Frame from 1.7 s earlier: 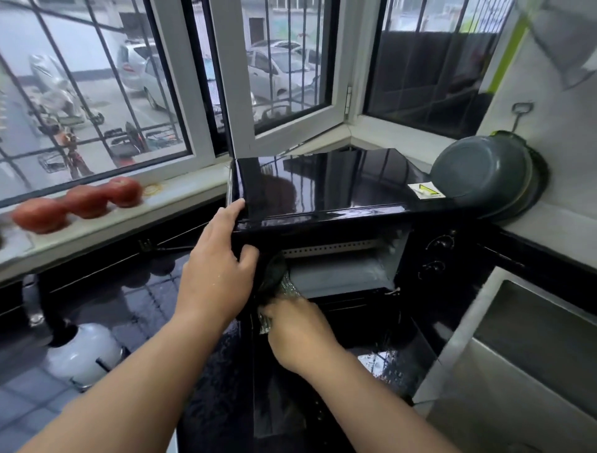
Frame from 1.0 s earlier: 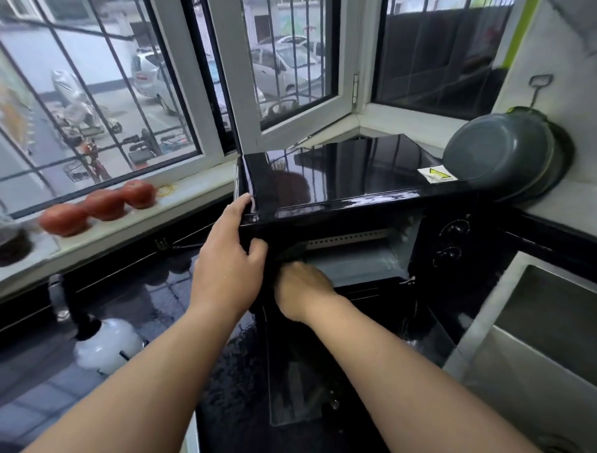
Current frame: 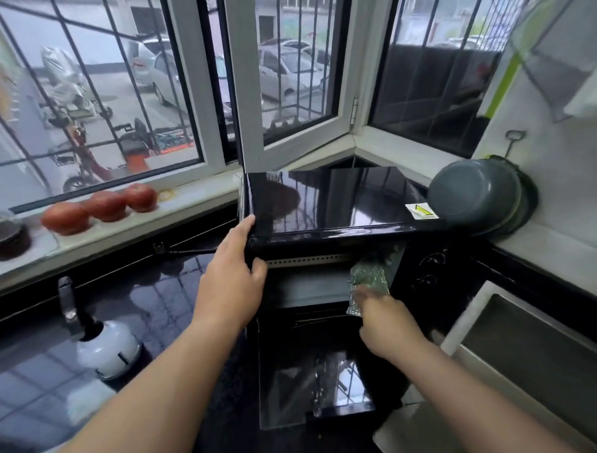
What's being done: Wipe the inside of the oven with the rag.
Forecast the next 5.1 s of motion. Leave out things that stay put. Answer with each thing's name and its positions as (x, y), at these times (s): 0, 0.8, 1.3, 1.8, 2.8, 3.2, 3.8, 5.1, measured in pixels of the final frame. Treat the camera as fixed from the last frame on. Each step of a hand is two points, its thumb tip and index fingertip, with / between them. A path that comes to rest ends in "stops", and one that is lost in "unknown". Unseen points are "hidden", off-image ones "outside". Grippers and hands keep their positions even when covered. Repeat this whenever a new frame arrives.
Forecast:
black toaster oven: (338, 252) (334, 248) (336, 245) (338, 243) (356, 283) (356, 276) (354, 268) (363, 285)
green patterned rag: (368, 280) (393, 297) (444, 323) (424, 303) (427, 236) (398, 224) (394, 219) (336, 304)
left hand: (256, 260)/(254, 214) (224, 323)/(231, 302) (275, 265)/(232, 228) (266, 242)/(238, 207) (247, 236)/(246, 231) (258, 210)/(219, 177) (248, 371)/(297, 323) (214, 367)/(295, 331)
right hand: (373, 320)/(355, 303) (405, 324)/(393, 316) (454, 329)/(441, 313) (434, 308)/(417, 292) (445, 231)/(434, 238) (414, 213)/(407, 225) (406, 204)/(410, 208) (351, 295)/(350, 304)

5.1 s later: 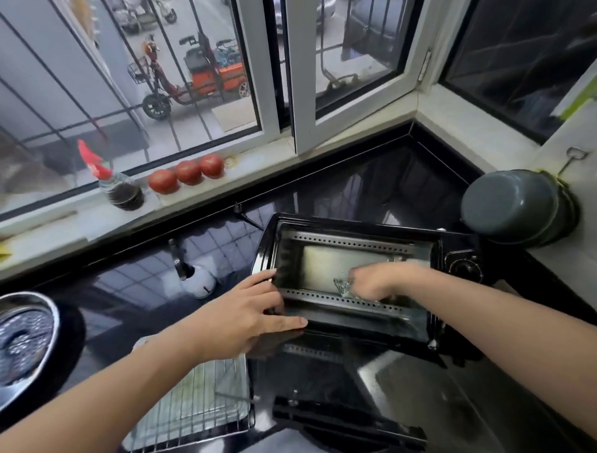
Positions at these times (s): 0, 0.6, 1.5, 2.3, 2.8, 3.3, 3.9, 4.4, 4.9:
black toaster oven: (364, 285) (366, 278) (365, 275) (368, 268) (368, 266) (368, 264) (366, 264) (366, 272) (365, 267)
green patterned rag: (345, 289) (344, 303) (301, 292) (306, 281) (301, 281) (305, 285) (307, 283) (357, 294) (356, 301)
right hand: (356, 286)/(357, 289) (336, 301)/(350, 294) (293, 291)/(300, 292) (299, 276)/(297, 286) (297, 273)/(294, 280) (294, 285)/(298, 292) (298, 285)/(295, 293) (334, 298)/(336, 304) (328, 300)/(342, 301)

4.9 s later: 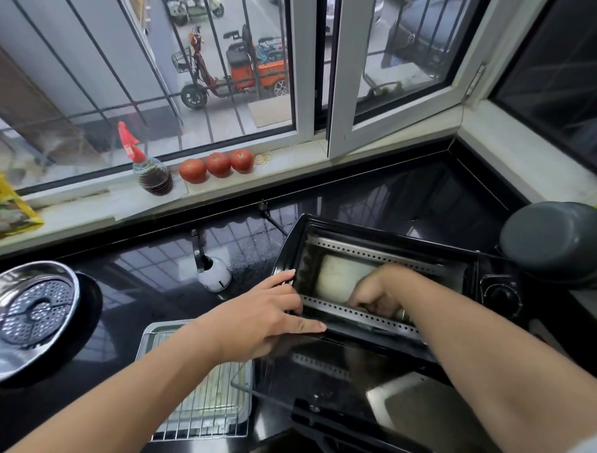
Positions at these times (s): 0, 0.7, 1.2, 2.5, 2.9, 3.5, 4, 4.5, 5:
black toaster oven: (392, 288) (393, 295) (393, 295) (391, 296) (393, 293) (391, 298) stops
green patterned rag: (373, 319) (347, 322) (328, 320) (358, 328) (335, 318) (392, 339) (405, 342) (394, 335) (400, 340)
left hand: (277, 325)/(325, 322) (280, 336)/(323, 330) (280, 338)/(324, 333) (271, 334)/(324, 329) (275, 332)/(325, 328) (281, 335)/(324, 331) (285, 333)/(326, 329) (282, 333)/(326, 329) (286, 330)/(325, 327)
right hand: (344, 314)/(357, 317) (322, 302)/(334, 311) (310, 284)/(305, 298) (331, 277)/(342, 304) (322, 278)/(330, 302) (345, 297)/(372, 314) (357, 307)/(386, 314) (346, 296)/(379, 313) (355, 306)/(390, 314)

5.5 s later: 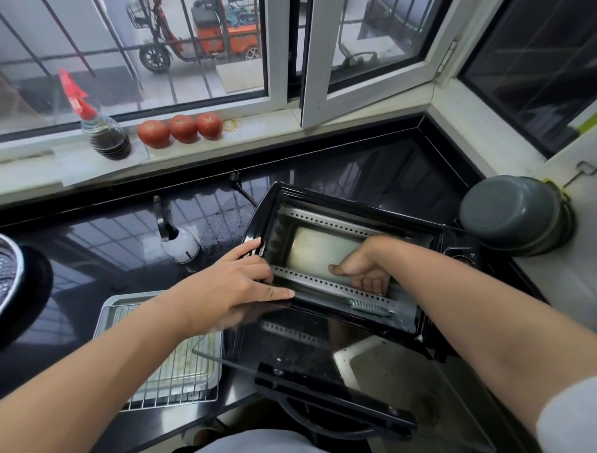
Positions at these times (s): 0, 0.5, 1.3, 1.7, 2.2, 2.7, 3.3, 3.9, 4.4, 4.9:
black toaster oven: (359, 263) (359, 264) (360, 266) (360, 265) (362, 261) (363, 261) (363, 261) (362, 262) (360, 255) (359, 250)
green patterned rag: (369, 306) (367, 305) (355, 303) (304, 284) (295, 270) (299, 256) (305, 239) (319, 255) (310, 241) (304, 230)
right hand: (328, 268)/(360, 285) (325, 276)/(357, 293) (321, 272)/(345, 289) (293, 273)/(296, 278) (292, 266)/(294, 266) (295, 268)/(295, 266) (284, 247)/(291, 240) (330, 266)/(327, 249) (303, 255)/(313, 249) (288, 251)/(290, 226)

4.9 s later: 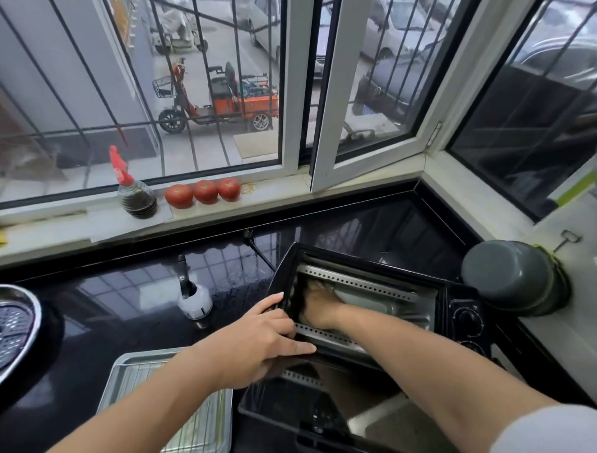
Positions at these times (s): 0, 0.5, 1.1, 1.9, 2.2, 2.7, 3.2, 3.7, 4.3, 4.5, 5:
green patterned rag: (315, 288) (310, 285) (370, 307) (351, 323) (377, 304) (361, 335) (315, 293) (325, 310) (328, 318) (319, 314) (320, 311)
right hand: (301, 308)/(302, 283) (309, 305)/(302, 287) (362, 325)/(361, 324) (355, 318)/(352, 312) (346, 310)/(355, 305) (347, 333)/(347, 334) (315, 313)/(312, 311) (335, 323)/(328, 293) (342, 313)/(342, 316) (338, 321)/(335, 326) (310, 331)/(311, 331)

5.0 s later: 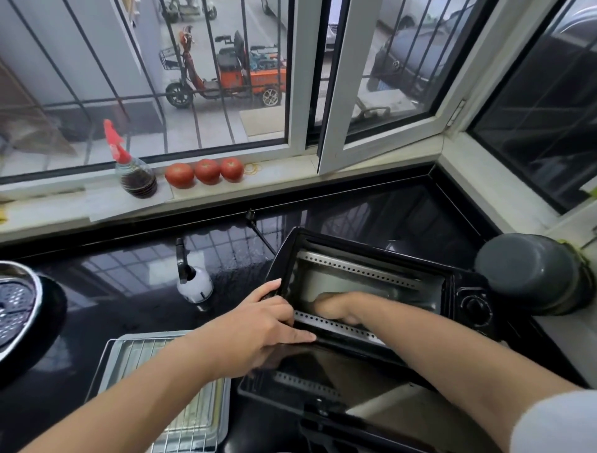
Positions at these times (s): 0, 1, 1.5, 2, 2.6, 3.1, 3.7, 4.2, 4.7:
black toaster oven: (375, 299) (374, 298) (371, 302) (372, 301) (372, 300) (372, 300) (374, 299) (375, 318) (372, 335)
green patterned rag: (323, 301) (338, 310) (349, 314) (370, 321) (374, 300) (384, 292) (386, 289) (384, 334) (362, 334)
left hand: (281, 339)/(316, 333) (290, 340)/(317, 332) (287, 337)/(317, 331) (295, 337)/(319, 329) (286, 342)/(321, 331) (282, 345)/(303, 331) (279, 347)/(317, 336) (275, 366)/(314, 351) (246, 384)/(304, 364)
right hand: (310, 321)/(313, 320) (340, 317)/(342, 316) (349, 331)/(354, 334) (338, 295)/(354, 312) (337, 311)/(361, 305) (363, 315)/(364, 321) (365, 301)/(372, 302) (371, 332)/(380, 339) (348, 328)/(363, 340)

